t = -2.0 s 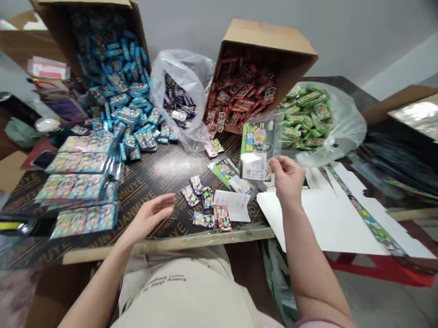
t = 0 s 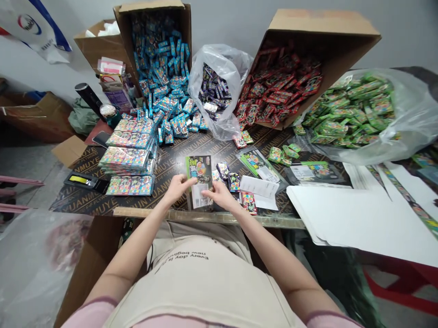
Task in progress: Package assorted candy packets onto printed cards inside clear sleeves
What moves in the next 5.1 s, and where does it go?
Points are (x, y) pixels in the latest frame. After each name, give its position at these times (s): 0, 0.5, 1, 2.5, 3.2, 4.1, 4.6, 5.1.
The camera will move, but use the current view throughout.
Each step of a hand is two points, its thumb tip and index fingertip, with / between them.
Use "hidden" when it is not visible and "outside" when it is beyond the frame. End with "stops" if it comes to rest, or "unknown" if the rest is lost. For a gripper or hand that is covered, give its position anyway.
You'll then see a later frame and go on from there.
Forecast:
clear sleeve with green printed card: (200, 182) (204, 188) (209, 193) (188, 194) (185, 191) (179, 191) (185, 193) (188, 192)
blue candy packet: hidden hidden hidden hidden (193, 152) (201, 176) (197, 189) (220, 181)
blue candy packet: hidden hidden hidden hidden hidden (212, 178) (210, 166) (210, 166)
left hand: (197, 181)/(195, 183) (194, 168)/(203, 172) (208, 181)/(209, 179) (204, 206)/(199, 177) (204, 201)/(200, 177) (196, 173)/(207, 178) (198, 181)/(193, 177) (199, 202)/(200, 176)
right hand: (200, 195)/(201, 190) (216, 174)/(209, 173) (218, 177)/(217, 175) (194, 168)/(197, 153) (193, 153)/(190, 148) (201, 189)/(201, 161) (203, 203)/(206, 190) (220, 190)/(219, 171)

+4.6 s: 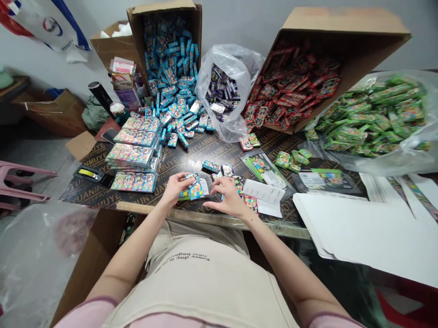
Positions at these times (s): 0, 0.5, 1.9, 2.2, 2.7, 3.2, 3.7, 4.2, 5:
clear sleeve with green printed card: (185, 191) (188, 191) (195, 186) (190, 188) (183, 194) (183, 194) (185, 192) (189, 191) (183, 191)
blue candy packet: (197, 189) (221, 182) hidden hidden hidden hidden hidden hidden hidden
purple candy packet: hidden hidden (225, 185) (220, 181) (207, 183) (213, 203) (215, 185) (214, 191) hidden
left hand: (198, 181)/(194, 177) (199, 202)/(202, 176) (202, 196)/(196, 162) (196, 199)/(197, 169) (207, 180)/(211, 183) (212, 200)/(207, 202) (207, 195)/(206, 184) (196, 203)/(199, 173) (193, 199)/(196, 175)
right hand: (203, 203)/(207, 190) (221, 191)/(221, 172) (216, 195)/(224, 168) (225, 188)/(218, 168) (209, 198)/(216, 165) (215, 195)/(208, 177) (215, 194)/(217, 171) (212, 205)/(213, 179) (245, 209)/(242, 187)

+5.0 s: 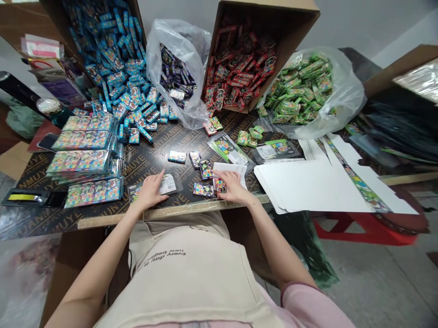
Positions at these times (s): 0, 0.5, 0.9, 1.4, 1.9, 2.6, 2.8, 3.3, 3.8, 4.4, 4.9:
red candy packet: (209, 128) (209, 128) (206, 127) (176, 171) (180, 169) (175, 175) hidden hidden hidden hidden hidden
green candy packet: (216, 124) (216, 124) (216, 124) (216, 124) (216, 124) (216, 124) (216, 124) (214, 122) (188, 171) (184, 172) (185, 182)
left hand: (167, 194)/(165, 169) (174, 194)/(170, 175) (175, 193)/(171, 175) (177, 174)/(175, 173) (172, 187)/(166, 170) (165, 192)/(153, 162) (166, 191)/(154, 162) (170, 194)/(166, 175) (174, 178)/(173, 173) (172, 181)/(168, 172) (167, 197)/(163, 166)
right hand: (216, 191)/(210, 171) (217, 167)/(218, 157) (202, 133)/(207, 126) (177, 160)/(177, 163) (181, 179)/(178, 157) (179, 187)/(182, 158) (184, 175)/(183, 155) (208, 128)/(217, 119) (200, 167)/(187, 152) (183, 182)/(180, 160) (186, 193)/(176, 170)

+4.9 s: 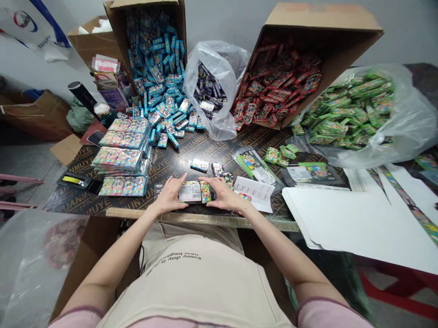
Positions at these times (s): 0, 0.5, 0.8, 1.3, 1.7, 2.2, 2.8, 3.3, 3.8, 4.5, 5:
clear sleeve with green printed card: (181, 192) (194, 189) (194, 192) (195, 192) (197, 193) (199, 195) (202, 195) (202, 194) (198, 194) (196, 195) (182, 187)
left hand: (186, 203)/(186, 173) (183, 171)/(188, 173) (185, 169)/(187, 172) (193, 171)/(190, 171) (194, 173)/(192, 176) (199, 178)/(202, 179) (200, 178)/(203, 178) (200, 177)/(202, 177) (197, 176)/(198, 179) (194, 179)/(198, 177) (185, 201)/(199, 191)
right hand: (205, 203)/(199, 179) (205, 161)/(205, 158) (199, 167)/(205, 160) (204, 169)/(204, 170) (203, 171)/(204, 174) (257, 182)/(260, 173) (260, 182)/(259, 183) (258, 185)/(254, 187) (233, 164)/(235, 165) (208, 168)/(207, 160) (265, 187)/(264, 183)

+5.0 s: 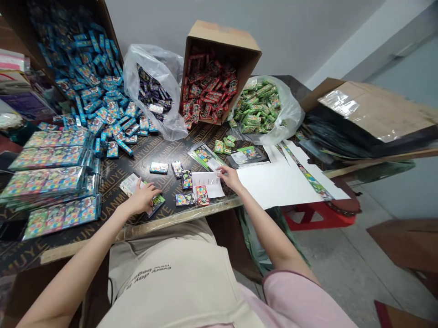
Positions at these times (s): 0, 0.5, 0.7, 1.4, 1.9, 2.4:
clear sleeve with green printed card: (143, 195) (148, 185) (155, 182) (157, 190) (137, 192) (134, 195)
left hand: (150, 209)/(162, 194) (154, 185)/(156, 174) (145, 173)/(146, 165) (146, 180)/(147, 180) (134, 184)/(131, 185) (133, 183)/(131, 185)
right hand: (218, 175)/(217, 171) (217, 174)/(215, 175) (216, 175)/(215, 179) (178, 158)/(181, 159) (132, 174)/(143, 173) (127, 177)/(138, 177)

